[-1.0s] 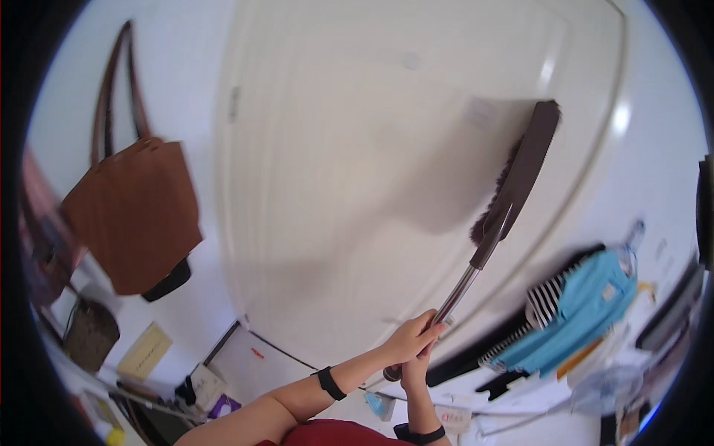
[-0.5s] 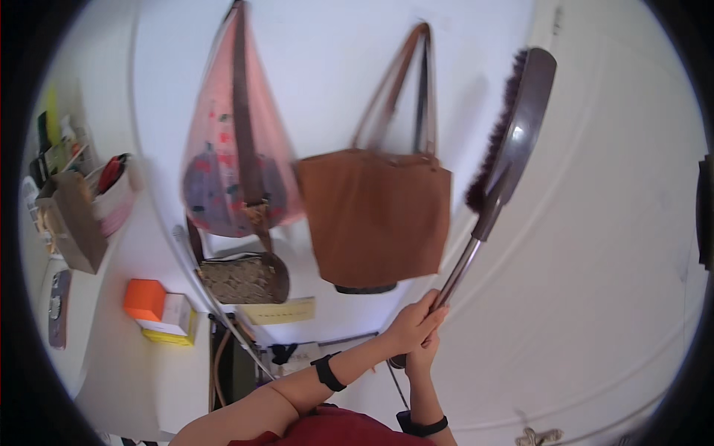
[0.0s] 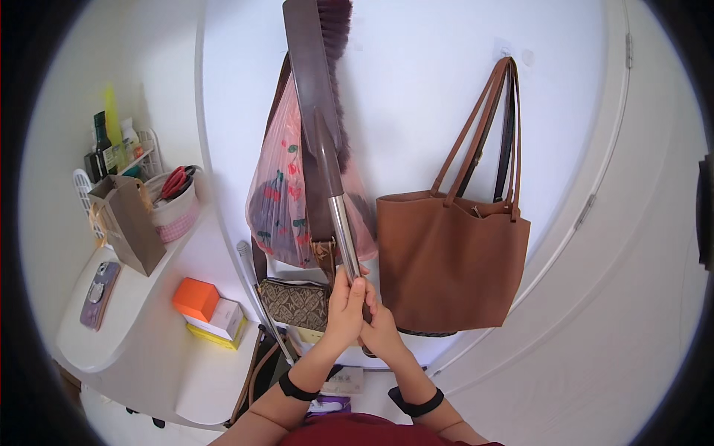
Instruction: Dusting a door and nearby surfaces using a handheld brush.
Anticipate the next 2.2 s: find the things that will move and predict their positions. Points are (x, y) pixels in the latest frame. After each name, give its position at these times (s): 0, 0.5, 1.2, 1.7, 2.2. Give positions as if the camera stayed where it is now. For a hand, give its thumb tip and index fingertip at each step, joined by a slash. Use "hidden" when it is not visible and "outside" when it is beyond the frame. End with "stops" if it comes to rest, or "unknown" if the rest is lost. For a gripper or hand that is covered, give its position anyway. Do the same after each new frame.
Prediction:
brown dusting brush with metal handle: (327, 156) (539, 187) (485, 160) (502, 120) (429, 90)
left hand: (362, 277)/(368, 272) (506, 289)/(503, 286) (463, 272)/(466, 267) (427, 291)/(431, 259) (392, 281)/(391, 254)
right hand: (351, 313)/(357, 299) (473, 308)/(472, 300) (427, 298)/(430, 284) (436, 277)/(427, 277) (403, 242)/(396, 255)

